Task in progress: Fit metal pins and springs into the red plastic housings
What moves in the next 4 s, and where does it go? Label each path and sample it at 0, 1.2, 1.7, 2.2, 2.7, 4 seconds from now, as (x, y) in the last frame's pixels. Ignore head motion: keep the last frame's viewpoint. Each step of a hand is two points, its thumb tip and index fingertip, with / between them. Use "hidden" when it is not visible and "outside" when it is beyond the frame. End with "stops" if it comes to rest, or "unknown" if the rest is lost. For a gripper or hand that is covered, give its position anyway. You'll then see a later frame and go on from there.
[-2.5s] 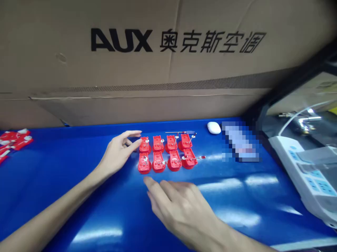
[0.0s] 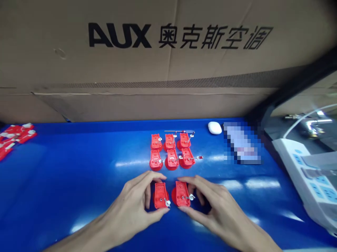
white plastic pin: (167, 203) (166, 201) (165, 201) (164, 201) (164, 206) (163, 195)
left hand: (165, 210)/(165, 183) (165, 207)/(164, 183) (164, 208)/(164, 183) (160, 208)/(163, 182) (153, 207)/(160, 180) (162, 204)/(165, 179)
right hand: (184, 207)/(180, 183) (187, 209)/(185, 177) (202, 214)/(202, 189) (200, 202)/(195, 177) (198, 202)/(193, 181) (184, 209)/(178, 180)

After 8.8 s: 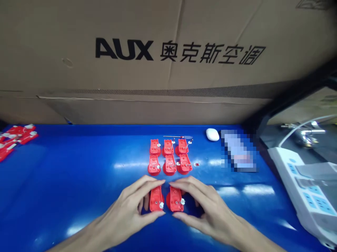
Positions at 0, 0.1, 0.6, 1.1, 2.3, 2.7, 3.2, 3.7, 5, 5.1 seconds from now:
white plastic pin: (161, 204) (162, 205) (162, 204) (162, 204) (161, 207) (170, 202) (180, 197) (187, 193) stops
white plastic pin: (183, 202) (184, 202) (183, 203) hidden hidden hidden hidden hidden (191, 192) (190, 192)
left hand: (161, 213)/(166, 183) (162, 216)/(166, 182) (179, 220)/(177, 187) (177, 218)/(176, 184) (175, 212)/(178, 188) stops
right hand: (179, 217)/(173, 186) (181, 219)/(176, 186) (189, 210)/(181, 205) (187, 211)/(180, 208) (167, 209)/(162, 210) (199, 192)/(198, 193) (191, 191)/(190, 196) (191, 188)/(190, 189) (195, 195)/(193, 198) (195, 194)/(193, 198)

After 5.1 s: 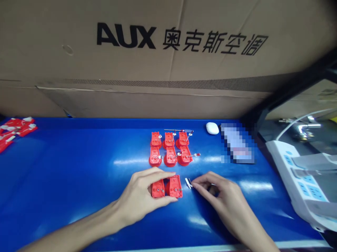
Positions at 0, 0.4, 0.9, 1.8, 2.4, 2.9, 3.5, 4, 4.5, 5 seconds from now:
right hand: (194, 183)/(192, 188) (194, 190)/(191, 185) (186, 192)/(181, 193) (187, 181)/(186, 185) (185, 186)/(182, 182) (187, 186)/(184, 182) (191, 186)/(186, 184) (179, 191)/(174, 192) (188, 192)/(183, 190) (207, 188)/(203, 179)

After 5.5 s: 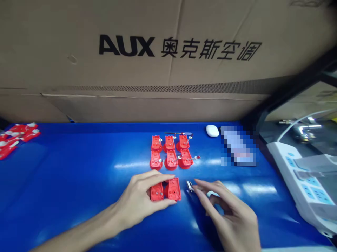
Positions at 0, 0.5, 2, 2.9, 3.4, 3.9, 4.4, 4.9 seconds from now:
right hand: (199, 192)/(196, 181) (199, 192)/(197, 184) (196, 192)/(191, 184) (192, 191)/(187, 185) (191, 191)/(186, 187) (190, 190)/(185, 185) (193, 189)/(187, 188) (182, 196)/(175, 194)

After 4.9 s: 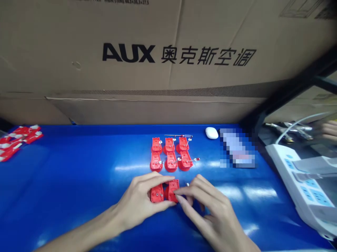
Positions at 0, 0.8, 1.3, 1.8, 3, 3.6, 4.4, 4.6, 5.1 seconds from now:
small metal spring: (160, 195) (159, 196) (160, 194) (182, 191) (187, 191) hidden hidden hidden hidden
right hand: (182, 198)/(175, 195) (166, 195)/(163, 198) (168, 196)/(161, 198) (189, 195)/(186, 194) (188, 185)/(184, 188) (186, 190)/(181, 182) (185, 193)/(179, 187) (168, 197)/(163, 196) (166, 194)/(163, 196)

